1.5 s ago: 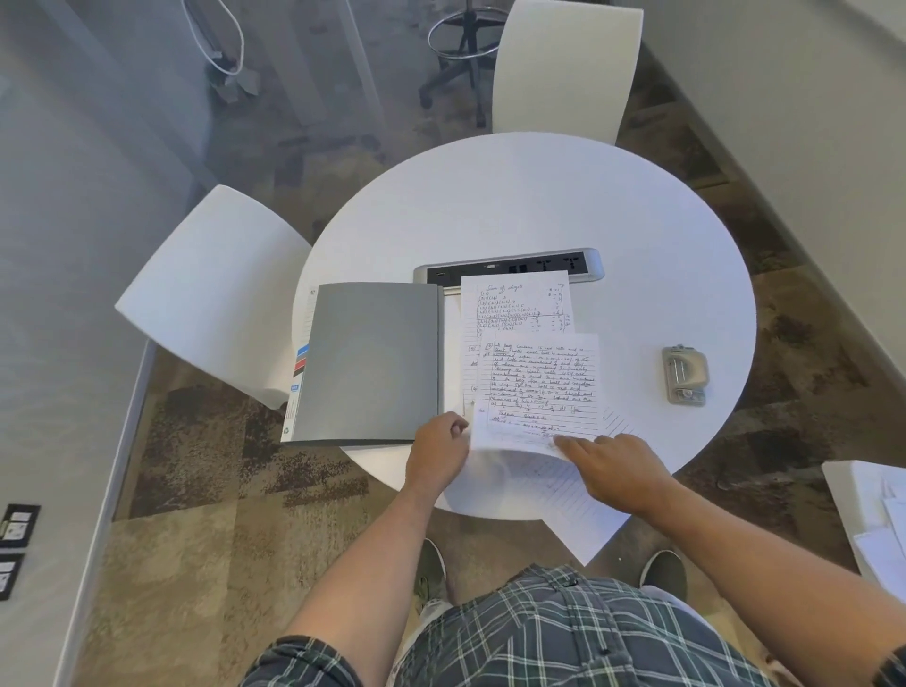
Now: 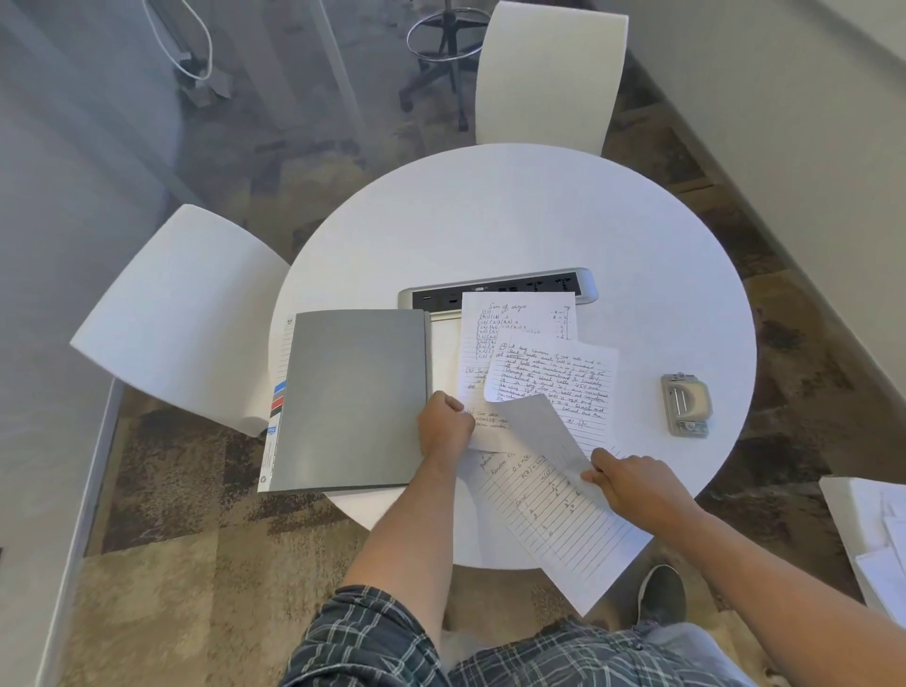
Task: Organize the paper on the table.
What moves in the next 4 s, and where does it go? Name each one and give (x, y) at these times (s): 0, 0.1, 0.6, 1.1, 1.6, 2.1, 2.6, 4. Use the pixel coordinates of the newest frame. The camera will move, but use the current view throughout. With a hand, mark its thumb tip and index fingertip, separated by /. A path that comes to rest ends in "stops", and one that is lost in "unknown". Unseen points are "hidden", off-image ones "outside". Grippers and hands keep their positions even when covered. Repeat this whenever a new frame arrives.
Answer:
lined sheet with dense handwriting: (555, 397) (554, 398) (496, 380) (480, 429) (484, 435) (479, 435) (474, 430) hidden
lined paper with handwritten number table: (512, 331) (511, 331) (559, 387) (534, 389) (537, 394) (538, 398) (531, 396) hidden
lined sheet with probability notes: (563, 517) (563, 517) (563, 517) (563, 517) (582, 504) (586, 487) (662, 326) (518, 429)
left hand: (463, 425)/(462, 412) (462, 424)/(465, 404) (460, 416)/(462, 429) (448, 447)/(451, 450) (439, 454)/(431, 430) (440, 455)/(441, 438) (425, 459)/(435, 441) (454, 416)/(467, 423)
right hand: (584, 469)/(599, 470) (584, 469)/(599, 469) (559, 465)/(556, 436) (536, 497)/(545, 485) (574, 470)/(622, 416) (609, 444)/(616, 449) (715, 367)/(706, 378) (565, 450)/(563, 416)

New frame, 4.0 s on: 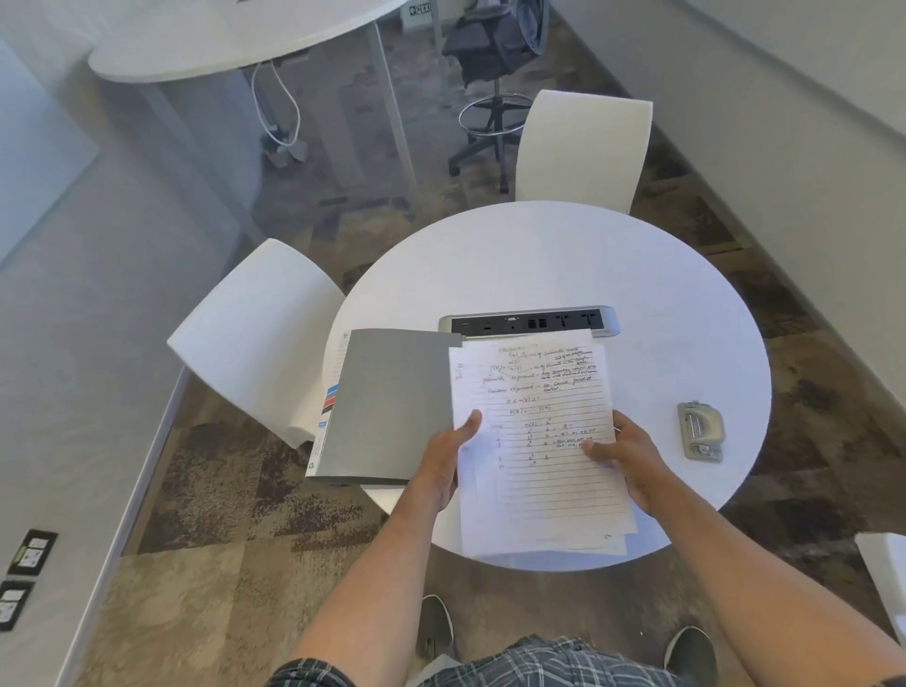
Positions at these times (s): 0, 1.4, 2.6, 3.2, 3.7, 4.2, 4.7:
lined paper with handwritten number table: hidden (556, 400) (584, 441) (571, 460) (574, 458) (570, 456) (566, 462)
left hand: (484, 412)/(495, 423) (556, 428)/(556, 408) (519, 429)/(521, 426) (521, 448)/(530, 451) (536, 445)/(534, 454) (536, 444)/(532, 449) (520, 456)/(524, 452)
right hand: (582, 453)/(581, 424) (584, 424)/(568, 406) (636, 437)/(636, 420) (518, 456)/(529, 459) (530, 459)/(532, 461) (525, 465)/(530, 456) (541, 450)/(541, 459)

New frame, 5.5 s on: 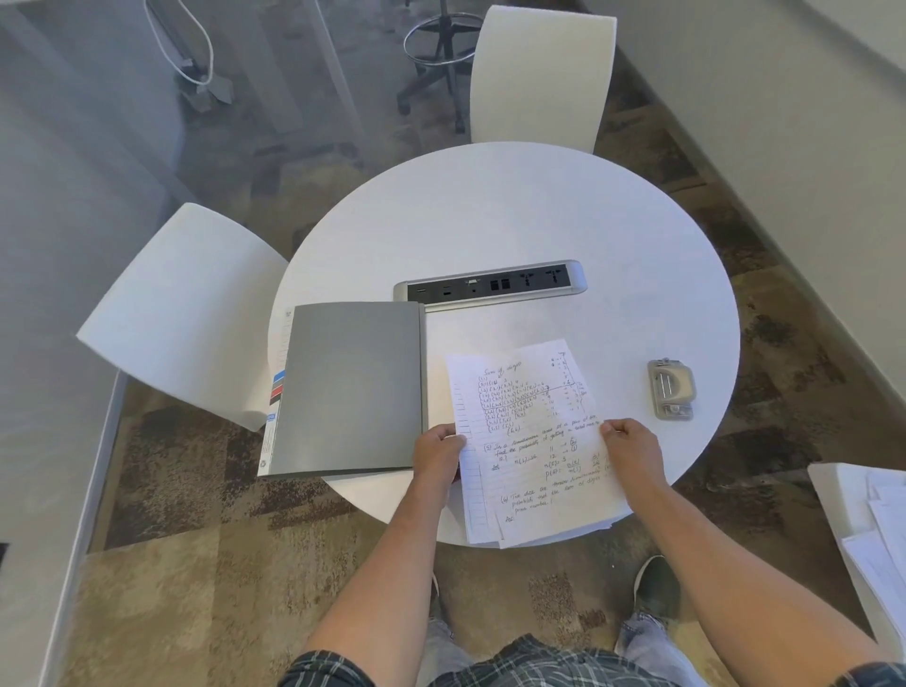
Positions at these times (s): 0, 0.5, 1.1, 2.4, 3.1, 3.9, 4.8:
lined paper with handwritten number table: (538, 443) (532, 444) (543, 431) hidden hidden (541, 388) (534, 411)
left hand: (461, 447)/(469, 439) (465, 435)/(469, 435) (504, 401)/(513, 407) (509, 389)/(497, 369) (508, 411)/(502, 395) (523, 350)/(545, 359) (485, 410)/(478, 402)
right hand: (609, 423)/(602, 429) (601, 436)/(601, 428) (497, 405)/(508, 377) (584, 381)/(587, 354) (577, 406)/(576, 390) (548, 378)/(539, 356) (582, 402)/(589, 385)

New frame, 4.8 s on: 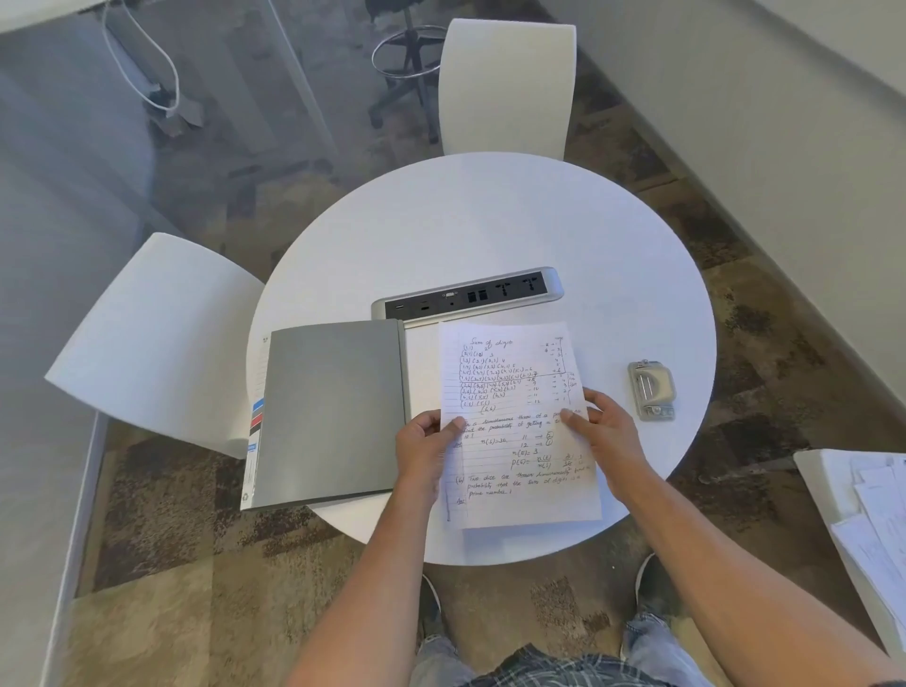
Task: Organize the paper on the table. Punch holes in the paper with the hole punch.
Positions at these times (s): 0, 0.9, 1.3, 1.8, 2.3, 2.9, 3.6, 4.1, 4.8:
lined paper with handwritten number table: (517, 424) (511, 453) (501, 443) (516, 431) (497, 432) (519, 426) stops
metal hole punch: (651, 390) (651, 389) (628, 394) (591, 407) (585, 408) (587, 409) (579, 410) stops
left hand: (467, 427)/(460, 419) (462, 452)/(459, 448) (454, 447)/(452, 443) (467, 435)/(464, 433) (453, 436)/(450, 432) (471, 430)/(468, 429) (466, 426)/(463, 429) stops
right hand: (563, 412)/(570, 394) (662, 396)/(699, 387) (640, 391)/(638, 401) (595, 408)/(600, 419) (593, 409)/(597, 418) (590, 410)/(595, 418) (582, 400)/(596, 420) (574, 399)/(614, 422) (575, 400)/(610, 418)

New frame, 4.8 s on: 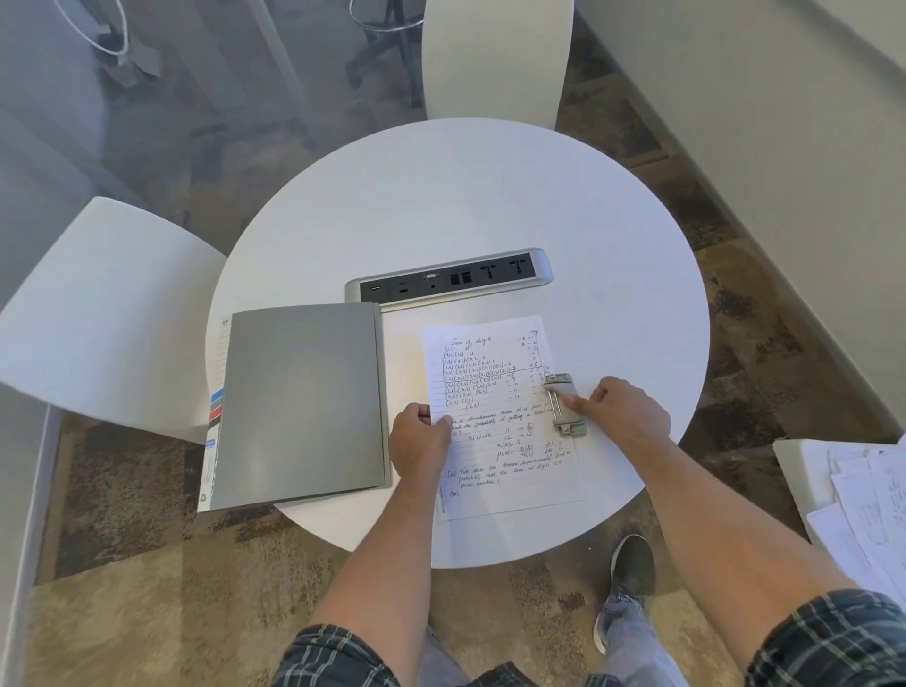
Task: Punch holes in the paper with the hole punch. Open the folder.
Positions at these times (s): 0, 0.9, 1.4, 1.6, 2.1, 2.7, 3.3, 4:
lined paper with handwritten number table: (500, 415) (507, 415) (527, 398) (538, 396) stops
metal hole punch: (566, 405) (628, 379) stops
gray ring binder: (297, 402) (297, 402) (297, 402) (297, 402) (293, 401) (321, 407) (299, 439) (318, 435)
left hand: (448, 419)/(436, 422) (455, 416)/(445, 420) (463, 404)/(446, 393) (410, 439)/(383, 398) (349, 479)/(356, 428) (320, 473)/(318, 417) (102, 564)/outside (340, 478)/(323, 450)
right hand: (563, 394)/(598, 413) (638, 367)/(655, 390) (548, 392)/(565, 372) (443, 454)/(451, 414) (408, 483)/(413, 435) (418, 443)/(440, 417) (479, 464)/(491, 438) (486, 473)/(501, 448)

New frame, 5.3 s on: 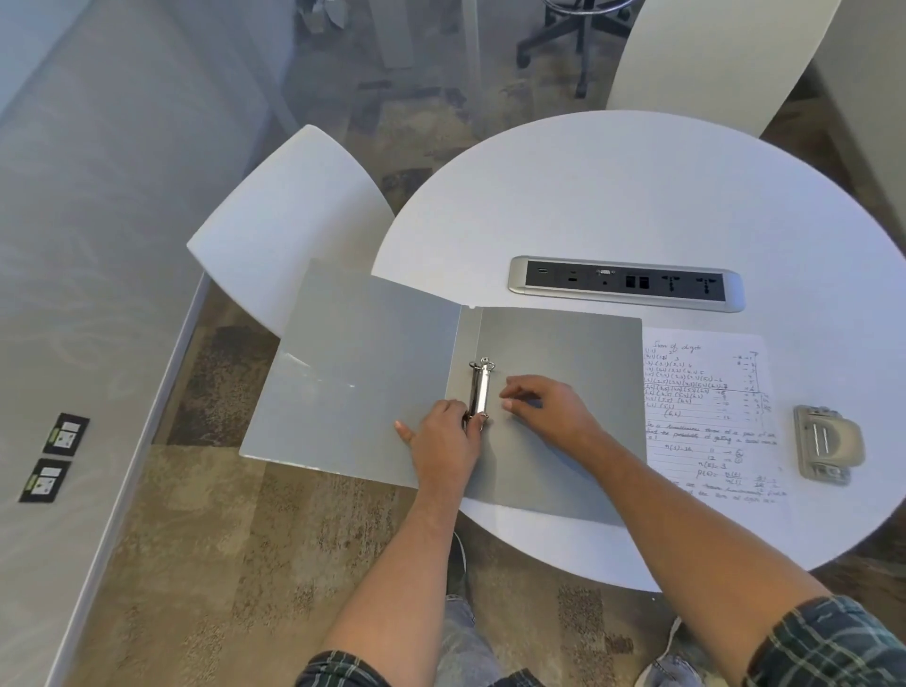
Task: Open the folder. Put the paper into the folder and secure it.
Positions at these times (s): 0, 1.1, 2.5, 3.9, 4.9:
lined paper with handwritten number table: (705, 425) (709, 437) (598, 414) (657, 437) (578, 465)
gray ring binder: (467, 397) (471, 397) (468, 406) (550, 437) (624, 477)
left hand: (480, 414)/(468, 415) (510, 428)/(470, 413) (507, 426)/(496, 418) (548, 465)/(563, 457) (556, 409)/(559, 402)
right hand: (506, 407)/(503, 399) (704, 429)/(795, 442) (649, 399)/(647, 402) (694, 428)/(693, 419) (617, 447)/(653, 400)

